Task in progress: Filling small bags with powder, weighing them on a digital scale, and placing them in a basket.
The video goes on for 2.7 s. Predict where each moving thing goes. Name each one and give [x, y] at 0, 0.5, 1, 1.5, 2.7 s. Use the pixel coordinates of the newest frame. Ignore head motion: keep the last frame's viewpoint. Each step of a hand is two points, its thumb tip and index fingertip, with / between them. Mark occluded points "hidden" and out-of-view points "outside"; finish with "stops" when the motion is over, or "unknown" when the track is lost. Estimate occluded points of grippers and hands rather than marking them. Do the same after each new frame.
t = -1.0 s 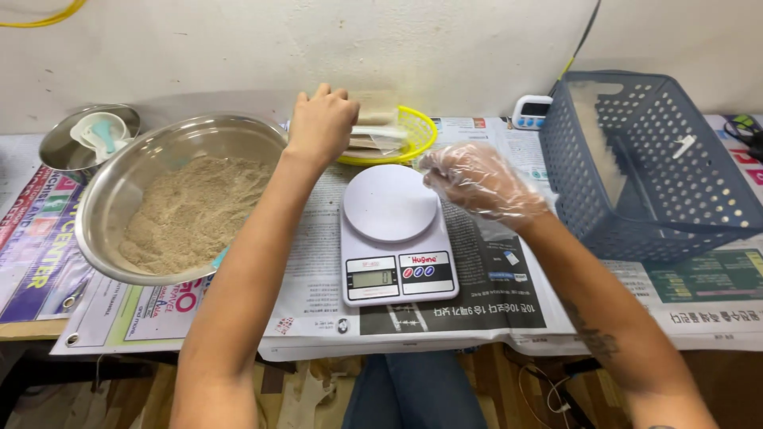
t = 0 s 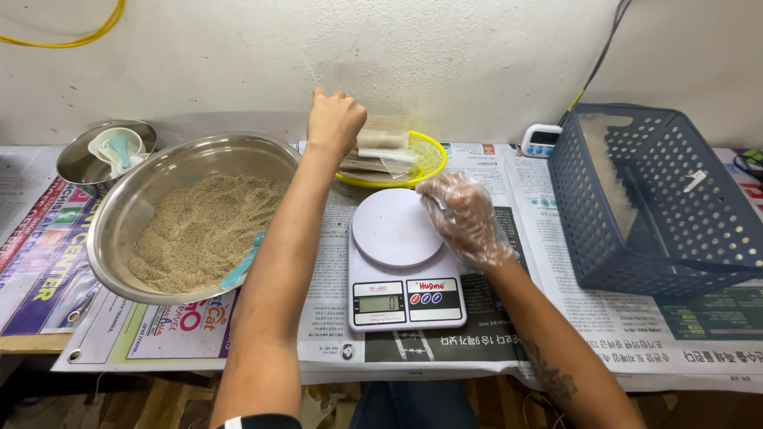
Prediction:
small clear plastic bag: [331, 79] [339, 80] [363, 131] [401, 209] [398, 220]
left hand: [348, 120]/[356, 123] [344, 130]/[351, 118] [348, 148]/[348, 148] [400, 199]/[394, 172] [401, 215]/[393, 216]
right hand: [425, 184]/[422, 194] [406, 173]/[394, 154] [388, 145]/[385, 130] [414, 199]/[417, 195] [402, 212]/[406, 200]

